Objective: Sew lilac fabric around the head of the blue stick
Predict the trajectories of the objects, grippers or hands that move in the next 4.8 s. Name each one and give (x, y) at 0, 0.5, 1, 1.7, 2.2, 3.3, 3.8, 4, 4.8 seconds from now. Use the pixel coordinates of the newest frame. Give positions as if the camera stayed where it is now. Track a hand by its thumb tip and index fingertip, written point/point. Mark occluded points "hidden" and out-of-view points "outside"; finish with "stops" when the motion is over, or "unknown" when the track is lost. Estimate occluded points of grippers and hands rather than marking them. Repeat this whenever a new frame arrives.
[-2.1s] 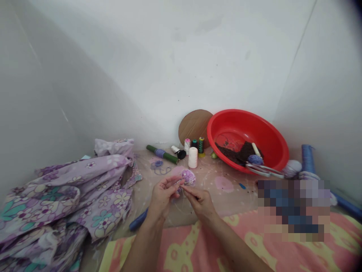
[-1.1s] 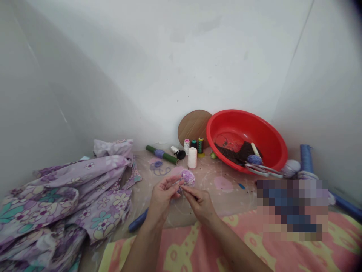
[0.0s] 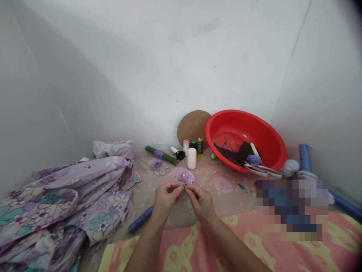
right hand: (188, 191)/(183, 192) (191, 189)/(186, 191) (190, 190)/(185, 191) (190, 192)/(185, 192) (189, 192)/(183, 184) (187, 192)/(182, 186) (190, 191)/(183, 185) (188, 193)/(181, 187) (188, 193)/(181, 187)

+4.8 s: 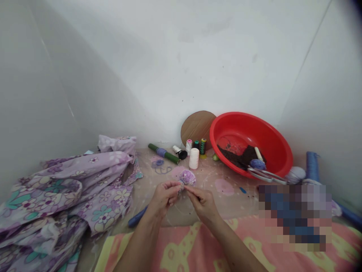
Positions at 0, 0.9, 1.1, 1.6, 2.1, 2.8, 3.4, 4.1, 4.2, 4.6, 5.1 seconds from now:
sewing needle with white thread: (183, 186) (184, 187) (185, 184) (185, 188) (188, 188) (191, 184) (189, 185) (186, 189) (187, 188) (190, 185) (186, 188)
left hand: (182, 186)/(181, 187) (182, 187)/(181, 188) (182, 186)/(182, 189) (185, 188)/(183, 192) (187, 191)/(184, 194) (185, 187)/(184, 191) (185, 188)/(187, 188) (184, 189)/(185, 193) unknown
right hand: (189, 193)/(182, 186) (190, 193)/(184, 187) (192, 192)/(185, 185) (191, 193)/(186, 191) (193, 192)/(188, 191) (198, 187)/(193, 187) (194, 184)/(191, 186) (188, 190)/(190, 196) (190, 188)/(193, 194) (193, 187)/(195, 192) (189, 188)/(195, 197)

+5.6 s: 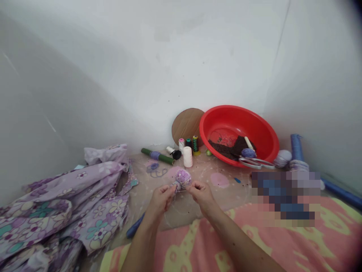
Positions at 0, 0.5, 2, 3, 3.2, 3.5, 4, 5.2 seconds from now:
left hand: (177, 186)/(172, 196) (185, 198)/(183, 204) (190, 205)/(190, 205) (181, 190)/(185, 191) (179, 189)/(183, 189) (176, 188)/(181, 186) (177, 187)/(180, 186) (180, 187)/(182, 185)
right hand: (187, 187)/(193, 193) (189, 184)/(195, 191) (188, 183)/(194, 191) (188, 183)/(187, 189) (189, 184)/(185, 184) (184, 191)/(176, 187) stops

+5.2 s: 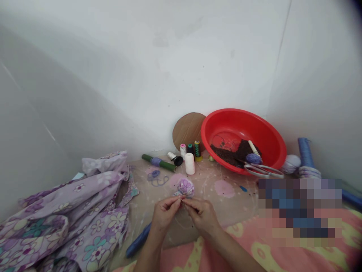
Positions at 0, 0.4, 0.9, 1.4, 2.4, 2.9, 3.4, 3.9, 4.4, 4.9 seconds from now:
sewing needle with white thread: (182, 199) (182, 199) (184, 200) (181, 204) (185, 200) (185, 201) (187, 196) (189, 201) (187, 200) (185, 203)
left hand: (183, 200)/(185, 197) (183, 200)/(185, 198) (184, 201)/(186, 202) (182, 201)/(185, 202) (183, 204)/(185, 207) (182, 203)/(184, 208) (180, 201)/(185, 201) (183, 207)/(187, 203) (181, 204)/(184, 209) (184, 206)/(185, 208)
right hand: (186, 205)/(178, 201) (187, 205)/(178, 202) (188, 203)/(182, 205) (185, 208)/(183, 214) (189, 201)/(185, 205) (190, 203)/(185, 206) (192, 196)/(191, 199) (190, 206)/(185, 196) (191, 199)/(194, 205) (188, 202)/(190, 207)

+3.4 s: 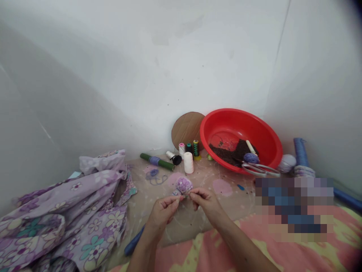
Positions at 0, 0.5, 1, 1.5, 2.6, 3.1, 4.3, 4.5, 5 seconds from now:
sewing needle with white thread: (186, 195) (188, 199) (186, 198) (184, 201) (198, 186) (176, 203) (160, 270) outside hidden
left hand: (179, 200)/(183, 200) (181, 205)/(186, 202) (180, 202)/(182, 207) (183, 204)/(183, 207) (169, 228)/(164, 238) (153, 190)/(153, 184) (171, 191)/(170, 183) (171, 192)/(171, 185) (183, 208)/(187, 198)
right hand: (191, 194)/(190, 198) (189, 204)/(184, 194) (190, 197)/(193, 203) (187, 200)/(189, 206) (201, 186)/(200, 188) (179, 204)/(183, 212) outside outside outside

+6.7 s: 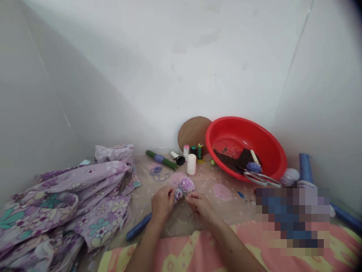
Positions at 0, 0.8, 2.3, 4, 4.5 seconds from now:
sewing needle with white thread: (185, 196) (184, 208) (203, 186) (220, 177) (198, 196)
left hand: (175, 191)/(176, 193) (185, 195)/(186, 203) (170, 192)/(171, 187) outside (178, 187)/(177, 186)
right hand: (186, 200)/(189, 203) (186, 221)/(188, 223) (206, 189)/(205, 190) (218, 174)/(219, 177) (201, 197)/(200, 199)

